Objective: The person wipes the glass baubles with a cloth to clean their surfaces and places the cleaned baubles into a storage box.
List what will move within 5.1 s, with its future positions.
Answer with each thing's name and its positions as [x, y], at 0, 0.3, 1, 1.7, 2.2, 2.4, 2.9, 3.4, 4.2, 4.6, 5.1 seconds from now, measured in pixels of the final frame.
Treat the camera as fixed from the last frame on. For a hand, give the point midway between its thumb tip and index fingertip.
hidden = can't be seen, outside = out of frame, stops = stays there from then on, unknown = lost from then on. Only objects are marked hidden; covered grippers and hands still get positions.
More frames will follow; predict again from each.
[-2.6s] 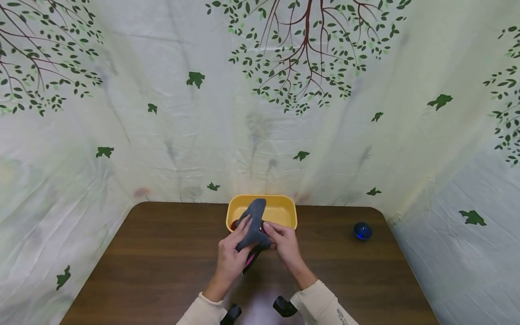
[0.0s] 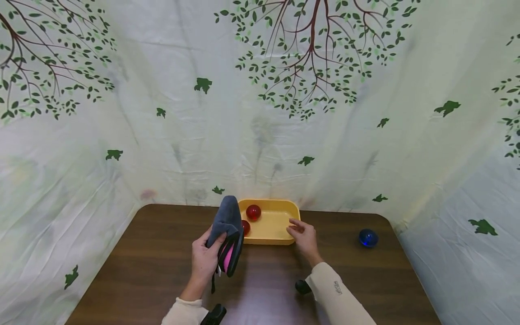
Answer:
gray cleaning cloth with pink lining: [228, 232] [230, 232] [228, 232] [225, 234] [226, 233] [227, 233] [230, 232] [234, 230] [244, 224] [249, 223] [250, 223]
blue glass bauble: [368, 238] [368, 238] [368, 238] [367, 237] [367, 240] [365, 240] [344, 236] [314, 229] [264, 222] [258, 220] [256, 221]
left hand: [218, 226] [218, 226] [217, 227] [214, 228] [215, 227] [215, 226] [220, 225] [226, 224] [234, 221] [240, 219] [240, 218]
right hand: [281, 224] [296, 222] [358, 220] [360, 236] [360, 240] [358, 238] [336, 232] [305, 224] [258, 219] [251, 220] [250, 221]

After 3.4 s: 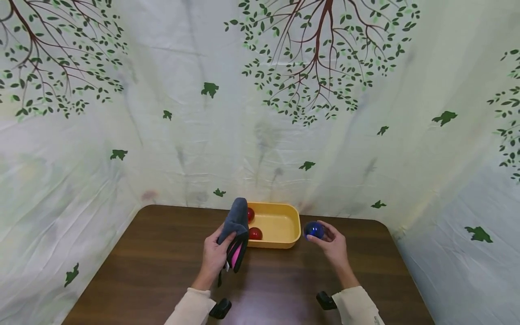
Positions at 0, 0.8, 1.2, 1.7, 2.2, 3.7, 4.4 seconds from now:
gray cleaning cloth with pink lining: [236, 231] [246, 226] [251, 225] stops
blue glass bauble: [314, 232] [267, 224] [260, 222] stops
left hand: [228, 225] [236, 223] [242, 220] stops
right hand: [305, 228] [260, 221] [253, 222] stops

